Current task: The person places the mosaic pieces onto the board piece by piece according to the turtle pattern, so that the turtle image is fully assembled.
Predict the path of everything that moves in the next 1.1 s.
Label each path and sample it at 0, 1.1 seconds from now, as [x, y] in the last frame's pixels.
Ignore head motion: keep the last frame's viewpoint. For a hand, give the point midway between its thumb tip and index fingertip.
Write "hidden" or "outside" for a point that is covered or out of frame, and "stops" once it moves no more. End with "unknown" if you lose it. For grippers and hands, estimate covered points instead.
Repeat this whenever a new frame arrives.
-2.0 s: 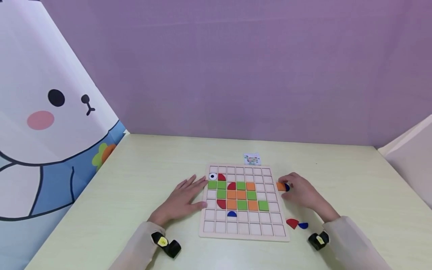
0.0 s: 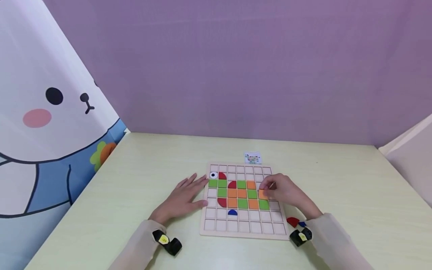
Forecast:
right hand: [260, 192] [269, 198]

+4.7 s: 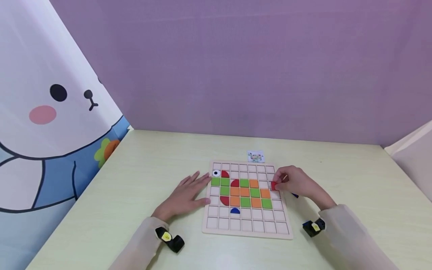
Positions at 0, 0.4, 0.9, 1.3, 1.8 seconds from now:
red quarter-circle tile: [274, 185] [267, 184] [264, 185] stops
right hand: [273, 186] [266, 183] [263, 184] stops

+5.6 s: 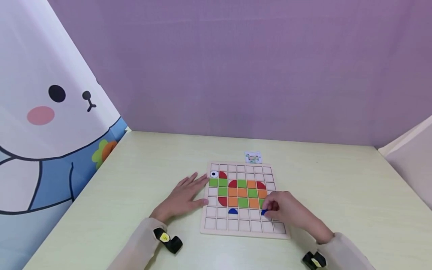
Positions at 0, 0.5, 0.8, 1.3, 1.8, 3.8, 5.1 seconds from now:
blue semicircle tile: [304, 224] [304, 224] [304, 224] [304, 224] [303, 224] [272, 194] [273, 195]
right hand: [262, 214] [268, 213] [280, 216] [297, 225] [301, 227] [271, 193] [279, 188]

